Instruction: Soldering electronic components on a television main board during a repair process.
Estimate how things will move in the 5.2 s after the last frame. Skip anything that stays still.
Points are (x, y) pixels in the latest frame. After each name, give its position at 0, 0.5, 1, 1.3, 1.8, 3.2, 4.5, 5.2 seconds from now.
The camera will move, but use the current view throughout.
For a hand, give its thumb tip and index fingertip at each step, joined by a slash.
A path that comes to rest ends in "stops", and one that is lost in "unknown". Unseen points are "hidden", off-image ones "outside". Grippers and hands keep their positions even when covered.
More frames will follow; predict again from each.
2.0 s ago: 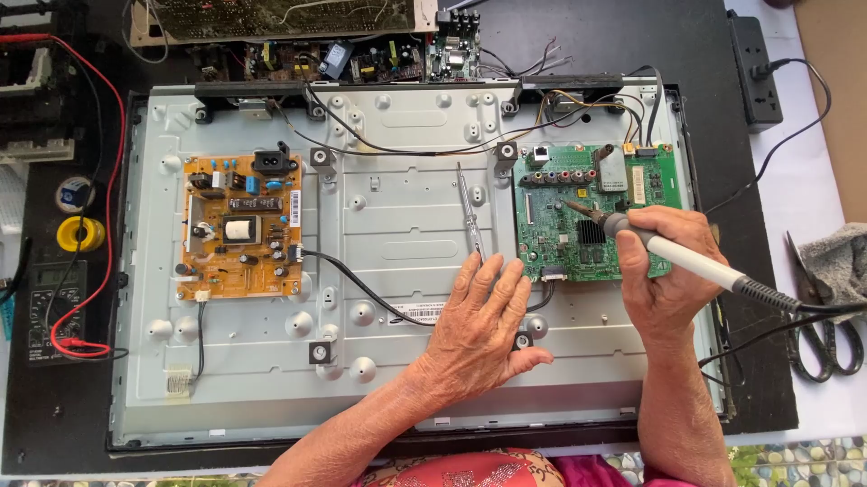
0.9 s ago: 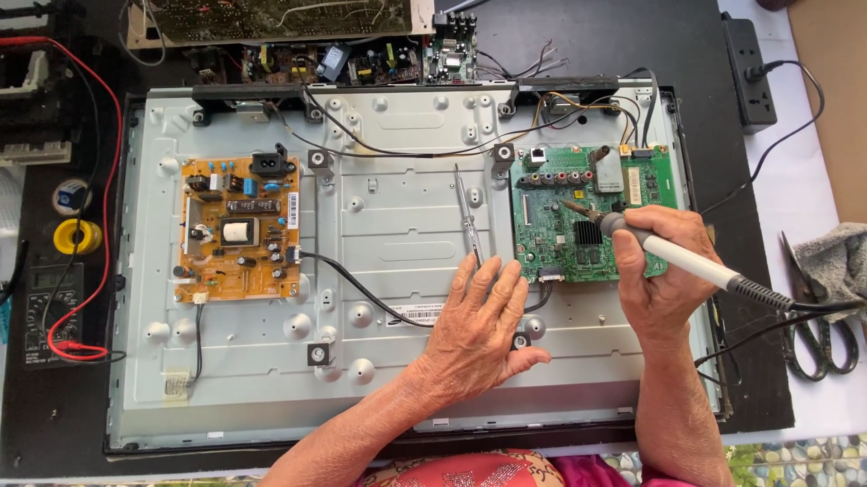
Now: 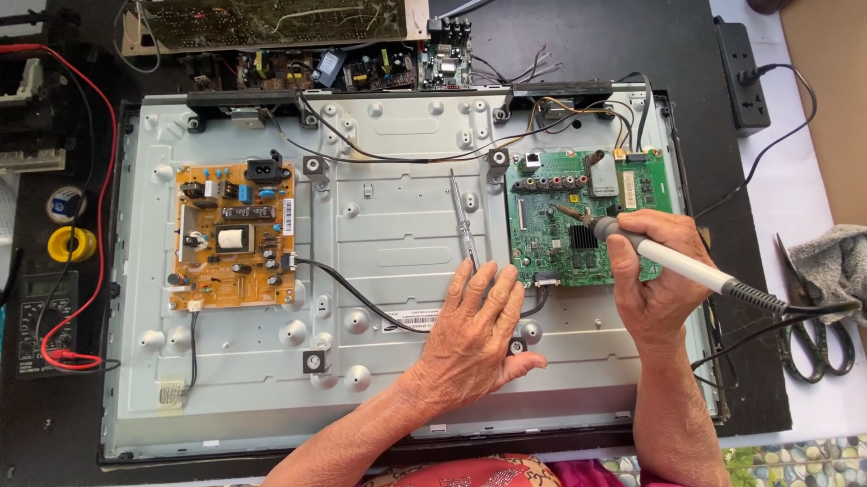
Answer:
white-handled soldering iron: (667, 257) (669, 258) (665, 264) (662, 262) (663, 260) (662, 252) (641, 223) (667, 264)

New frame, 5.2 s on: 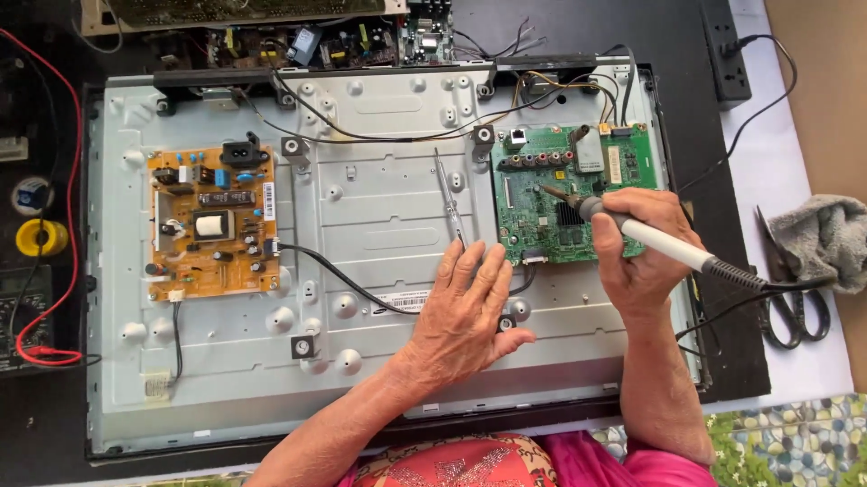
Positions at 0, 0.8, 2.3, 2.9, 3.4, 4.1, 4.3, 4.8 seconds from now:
white-handled soldering iron: (652, 237) (668, 240) stops
right hand: (596, 213)/(608, 204) (613, 214)/(622, 210) (614, 215)/(619, 212) (616, 212)/(622, 212) (615, 214)/(623, 213) (617, 214)/(622, 212) (618, 214)/(622, 213) (624, 220)/(627, 217)

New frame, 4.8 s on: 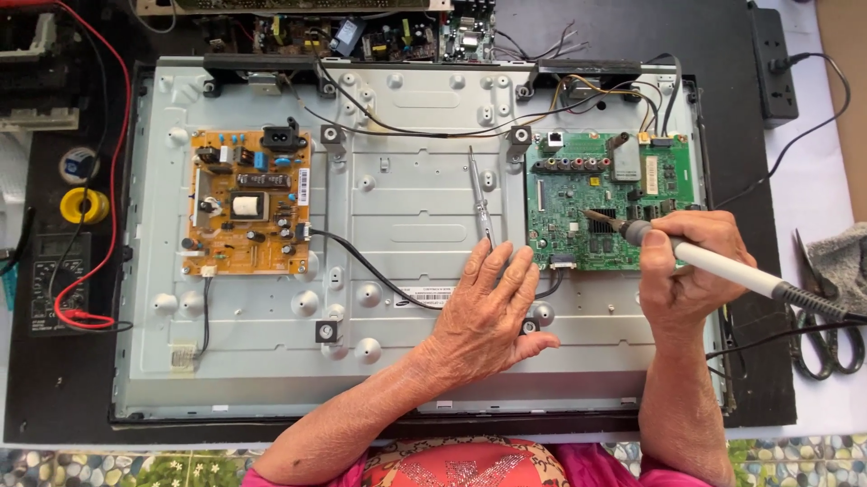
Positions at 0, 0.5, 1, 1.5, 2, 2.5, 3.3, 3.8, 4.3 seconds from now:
white-handled soldering iron: (704, 258) (703, 259) (704, 254) (699, 253) (695, 251) (692, 246) (694, 234) (656, 221) (657, 217)
left hand: (563, 345)/(533, 269) (564, 345)/(534, 269) (561, 343)/(531, 267) (561, 344)/(527, 267) (561, 344)/(526, 269) (560, 345)/(523, 271) (281, 482)/(249, 416) (333, 418)/(325, 395) (267, 378)/(232, 351)
right hand: (660, 232)/(662, 229) (660, 234)/(666, 230) (665, 232)/(668, 231) (664, 230)/(664, 228) (669, 229)/(667, 226) (669, 227)/(666, 227) (672, 223)/(671, 222) (670, 228)/(666, 219) (673, 220)/(675, 237)

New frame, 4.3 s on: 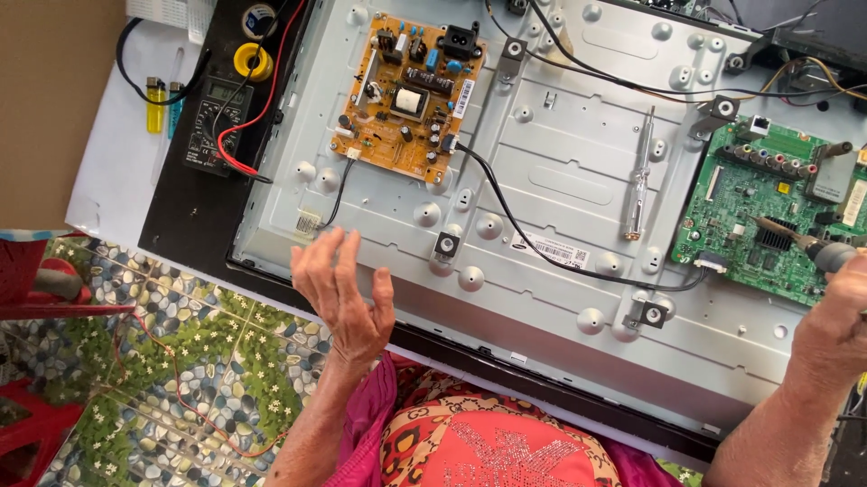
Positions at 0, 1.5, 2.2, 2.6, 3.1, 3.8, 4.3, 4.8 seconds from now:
white-handled soldering iron: (834, 256) outside outside outside outside outside outside outside
left hand: (383, 269)/(360, 234) (645, 341)/(655, 326) (647, 327)/(667, 307) stops
right hand: (857, 265)/(847, 284) outside (860, 269)/(866, 267) outside outside outside outside outside

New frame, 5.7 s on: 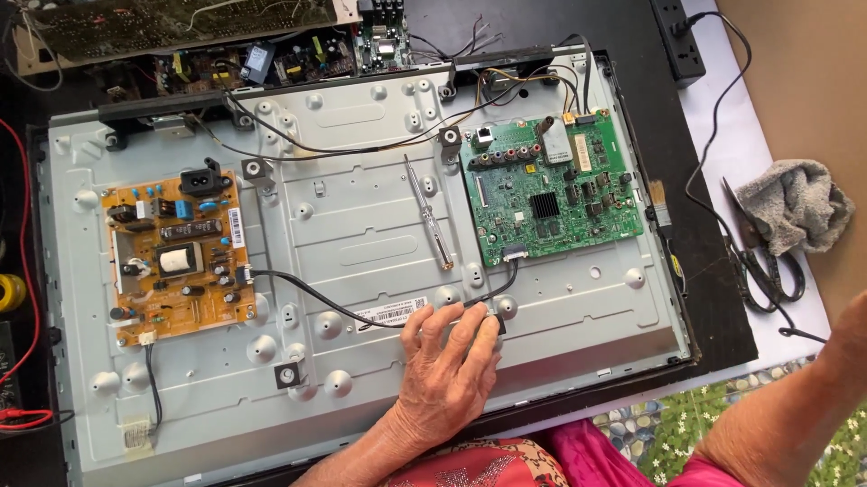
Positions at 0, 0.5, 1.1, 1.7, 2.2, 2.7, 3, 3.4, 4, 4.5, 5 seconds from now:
white-handled soldering iron: (777, 262) (713, 286) (652, 298) (650, 300) (650, 305) (652, 299) (663, 290) (682, 294) (672, 284) stops

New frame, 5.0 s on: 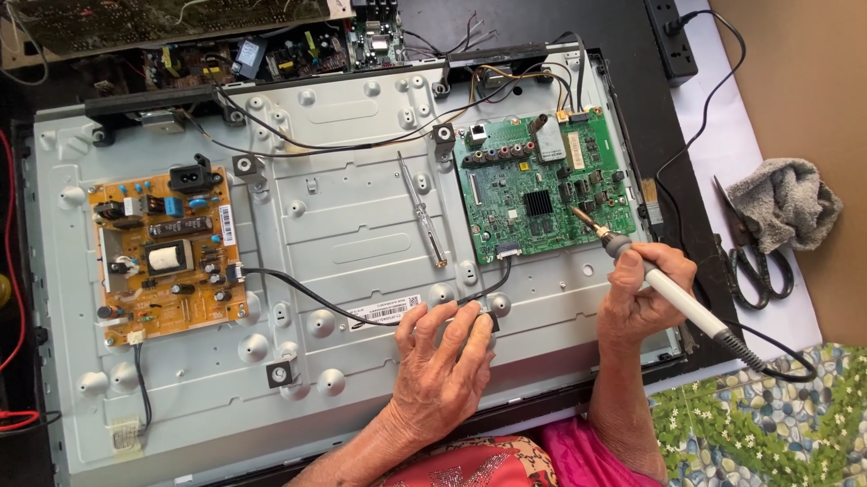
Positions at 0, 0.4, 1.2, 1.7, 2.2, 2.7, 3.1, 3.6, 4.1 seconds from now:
white-handled soldering iron: (664, 285) (666, 285) (663, 284) (661, 286) (652, 288) (621, 297) (618, 297) (644, 300) (665, 212)
right hand: (635, 254)/(641, 253) (641, 254)/(644, 249) (637, 254)/(643, 251) (634, 254)/(640, 252) (628, 254)/(634, 253) (603, 257)/(611, 261) (600, 254)/(606, 258) (620, 268)/(630, 267) (612, 202)/(614, 197)

